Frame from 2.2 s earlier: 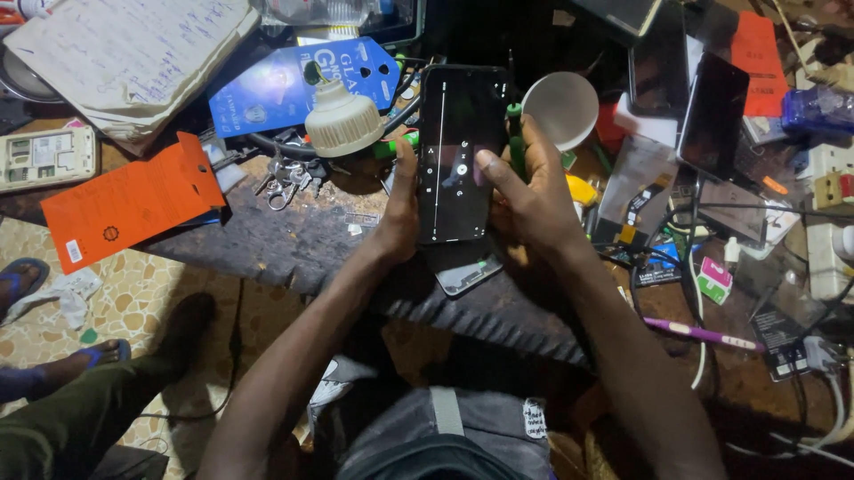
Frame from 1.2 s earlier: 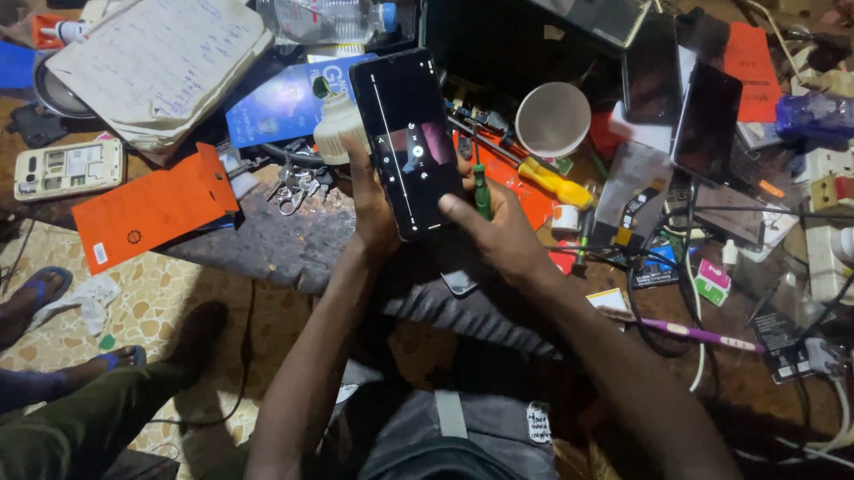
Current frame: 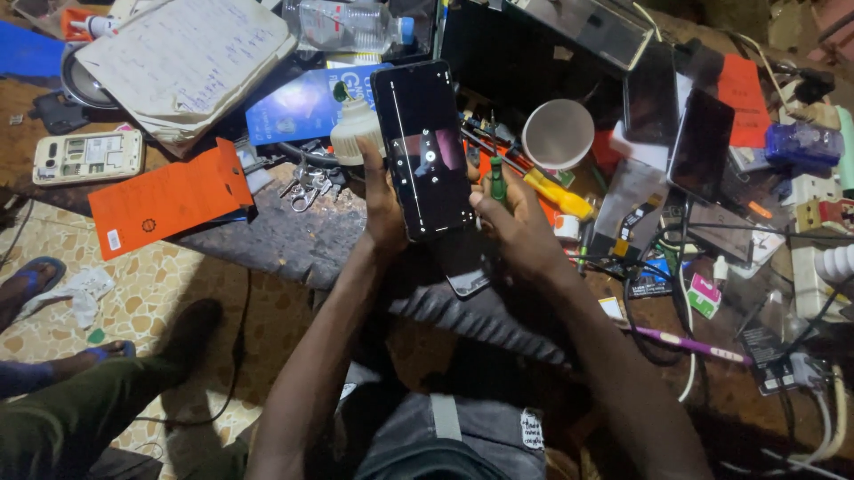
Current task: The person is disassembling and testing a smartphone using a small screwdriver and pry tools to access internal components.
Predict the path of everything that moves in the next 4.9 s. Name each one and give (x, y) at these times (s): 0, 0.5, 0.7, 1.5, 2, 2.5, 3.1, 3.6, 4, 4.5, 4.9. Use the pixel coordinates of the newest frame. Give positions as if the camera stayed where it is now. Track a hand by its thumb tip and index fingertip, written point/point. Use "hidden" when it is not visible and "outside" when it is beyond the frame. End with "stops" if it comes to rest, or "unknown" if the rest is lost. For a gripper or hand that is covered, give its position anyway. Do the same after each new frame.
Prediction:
small green screwdriver: (496, 179) (497, 177) (495, 179) (489, 184) (478, 193) (486, 194) (484, 192) (474, 207) (472, 202) (482, 211) (482, 204)
left hand: (370, 154)/(420, 135) (378, 143)/(440, 123) (377, 149)/(427, 123) (371, 155)/(428, 123) (373, 149)/(427, 118) (372, 145)/(425, 117) (379, 144)/(430, 121) (380, 153)/(438, 123) (380, 156)/(444, 126) (390, 145)/(450, 138) (403, 136)/(461, 138)
right hand: (473, 198)/(481, 203) (472, 186)/(461, 174) (465, 185)/(456, 190) (448, 196)/(470, 175) (440, 224)/(466, 168) (446, 219)/(458, 167) (450, 217)/(455, 171) (441, 222)/(438, 212) (440, 212)/(434, 207) (461, 227)/(461, 179) (447, 218)/(446, 203)

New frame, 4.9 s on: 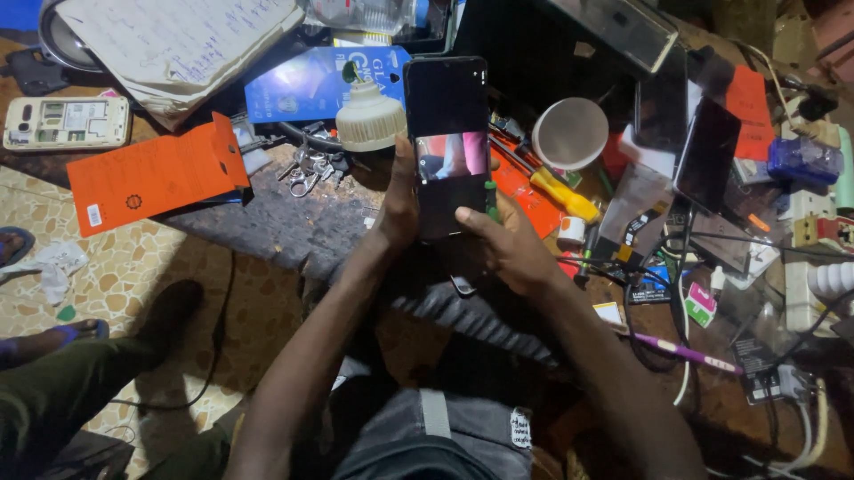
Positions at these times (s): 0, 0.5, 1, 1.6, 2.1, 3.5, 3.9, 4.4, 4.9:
black Nokia smartphone: (448, 149) (444, 148) (443, 149) (447, 148) (472, 175) (463, 167) (440, 151) stops
small green screwdriver: (491, 203) (486, 212) (485, 215) (488, 212) (591, 132) (562, 155) (509, 184) (507, 180) (507, 177)
left hand: (417, 126)/(475, 131) (402, 138)/(456, 130) (406, 144)/(471, 139) (427, 136)/(475, 127) (431, 141)/(500, 157) (422, 153)/(489, 156) (396, 143)/(468, 129) (401, 146)/(463, 135) (410, 134)/(476, 125)
right hand: (454, 215)/(454, 199) (445, 241)/(448, 206) (448, 250)/(451, 212) (449, 248)/(451, 212) (556, 134)/(545, 108) (525, 168)/(526, 151) (465, 201)/(484, 200) (482, 192)/(489, 200) (484, 187)/(482, 182)

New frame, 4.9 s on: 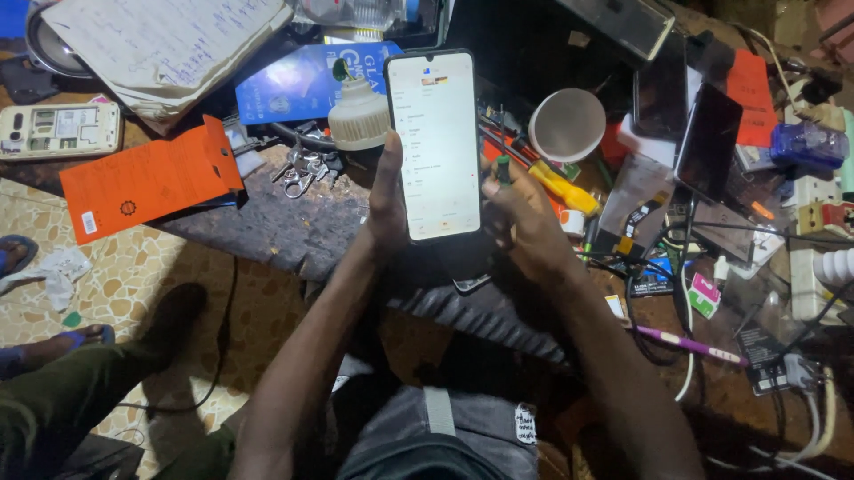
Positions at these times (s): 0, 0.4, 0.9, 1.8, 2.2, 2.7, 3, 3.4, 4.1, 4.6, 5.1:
black Nokia smartphone: (435, 147) (443, 146) (464, 114) (421, 138) (403, 131) (397, 128) (393, 131) (391, 136) (395, 140) (392, 142) (385, 145)
small green screwdriver: (503, 172) (495, 178) (519, 176) (523, 235) (512, 241) (512, 244) (516, 231) (473, 233) (422, 230) (437, 227) (533, 235)
left hand: (402, 131)/(470, 120) (419, 133)/(473, 134) (509, 148)/(443, 97) (387, 135)/(459, 130) (372, 134)/(444, 132) (363, 131)/(441, 127) (357, 131)/(440, 129) (356, 127)/(439, 133) (365, 124)/(430, 134) (357, 121)/(436, 134) (390, 159)/(436, 159)
right hand: (481, 183)/(478, 178) (480, 182)/(485, 212) (491, 176)/(486, 176) (524, 244)/(512, 220) (514, 252)/(501, 231) (520, 252)/(501, 227) (516, 242)/(505, 215) (469, 252)/(456, 218) (425, 247)/(413, 215) (432, 242)/(421, 206) (524, 250)/(522, 236)

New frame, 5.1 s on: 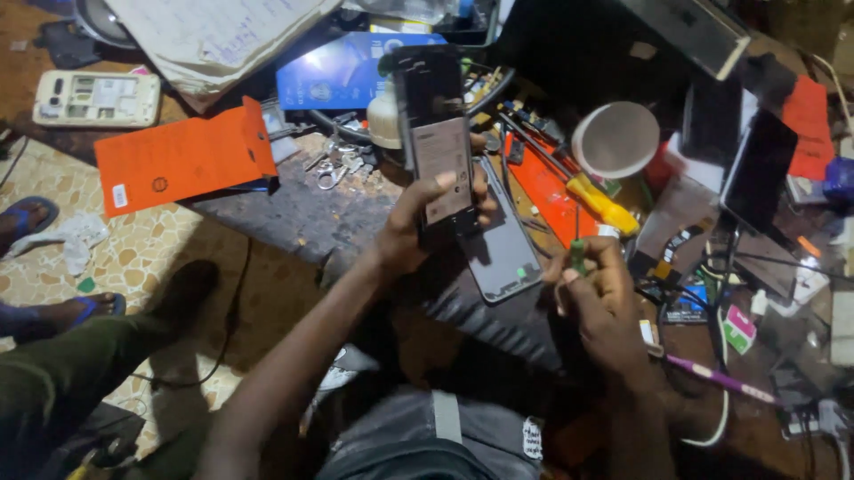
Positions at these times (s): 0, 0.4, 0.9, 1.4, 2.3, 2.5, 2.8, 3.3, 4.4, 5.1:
black Nokia smartphone: (435, 147) (457, 200) (478, 285) (454, 275) (435, 259) (434, 258) (434, 259) (433, 270) (434, 268) (427, 268)
small green screwdriver: (578, 253) (557, 238) (591, 226) (590, 200) (528, 225) (522, 229) (521, 235) (605, 282) (530, 279) (507, 238)
left hand: (440, 162)/(486, 166) (526, 266)/(519, 221) (450, 227)/(500, 229) (451, 205)/(512, 201) (400, 186)/(461, 169) (403, 188)/(462, 169) (403, 190)/(462, 170) (398, 190)/(461, 187) (405, 193)/(468, 183) (392, 189)/(463, 194)
right hand: (567, 268)/(564, 252) (541, 243)/(534, 248) (565, 251)/(551, 240) (580, 219)/(561, 177) (522, 240)/(510, 223) (514, 240)/(511, 226) (511, 248)/(511, 226) (601, 293)/(613, 260) (526, 286)/(525, 260) (497, 249)/(494, 216)

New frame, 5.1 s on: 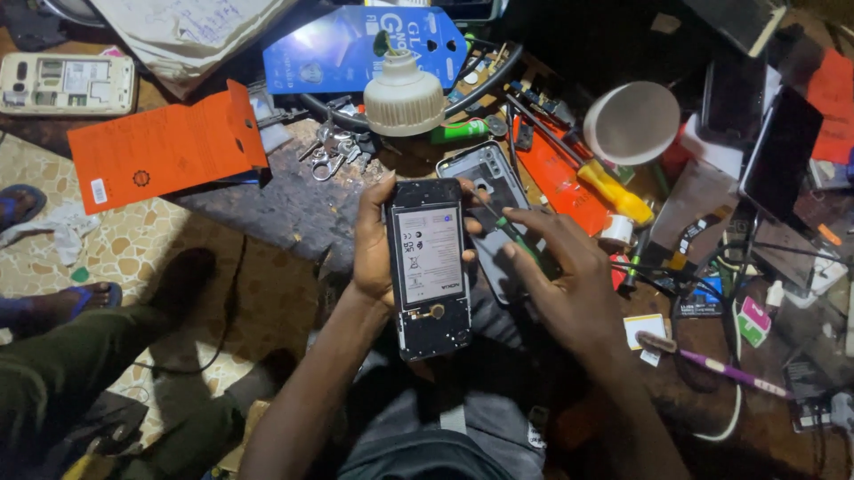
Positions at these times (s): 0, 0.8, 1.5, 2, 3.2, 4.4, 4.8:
small green screwdriver: (518, 237) (513, 234) (524, 236) (533, 229) (529, 182) (537, 190) (534, 195)
left hand: (392, 184)/(470, 189) (393, 175)/(471, 179) (408, 181)/(484, 187) (414, 181)/(489, 190) (416, 180)/(485, 193) (410, 178)/(484, 193) (409, 178)/(488, 193)
right hand: (507, 249)/(504, 213) (505, 248)/(502, 213) (517, 252)/(510, 219) (540, 242)/(523, 218) (535, 184)/(539, 176) (534, 207)/(570, 178) (527, 197)/(586, 196)

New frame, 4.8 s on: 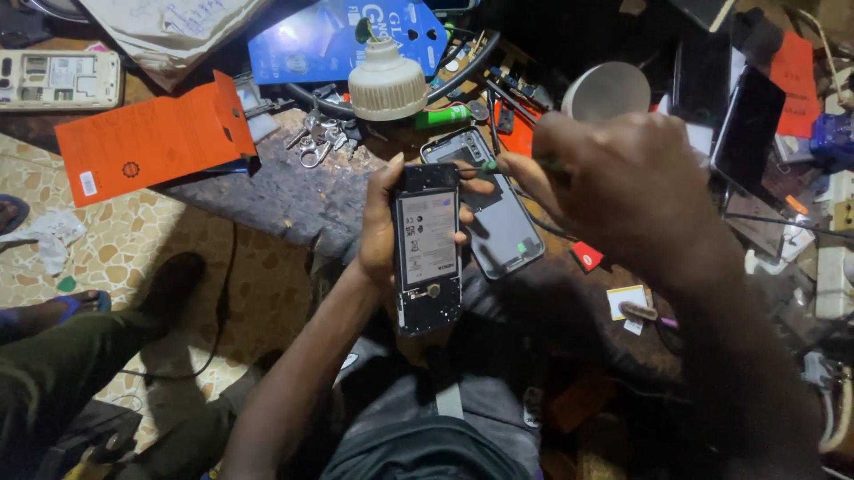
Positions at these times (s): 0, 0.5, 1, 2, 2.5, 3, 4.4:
small green screwdriver: (514, 165) (517, 166) (520, 168) (551, 222) (564, 216) (531, 195) (533, 197)
right hand: (508, 168)/(562, 163) (510, 189)/(536, 161) (510, 179)/(535, 157) (557, 232)/(564, 210) (568, 223)/(572, 206) (535, 195)/(538, 178) (542, 190)/(542, 213)

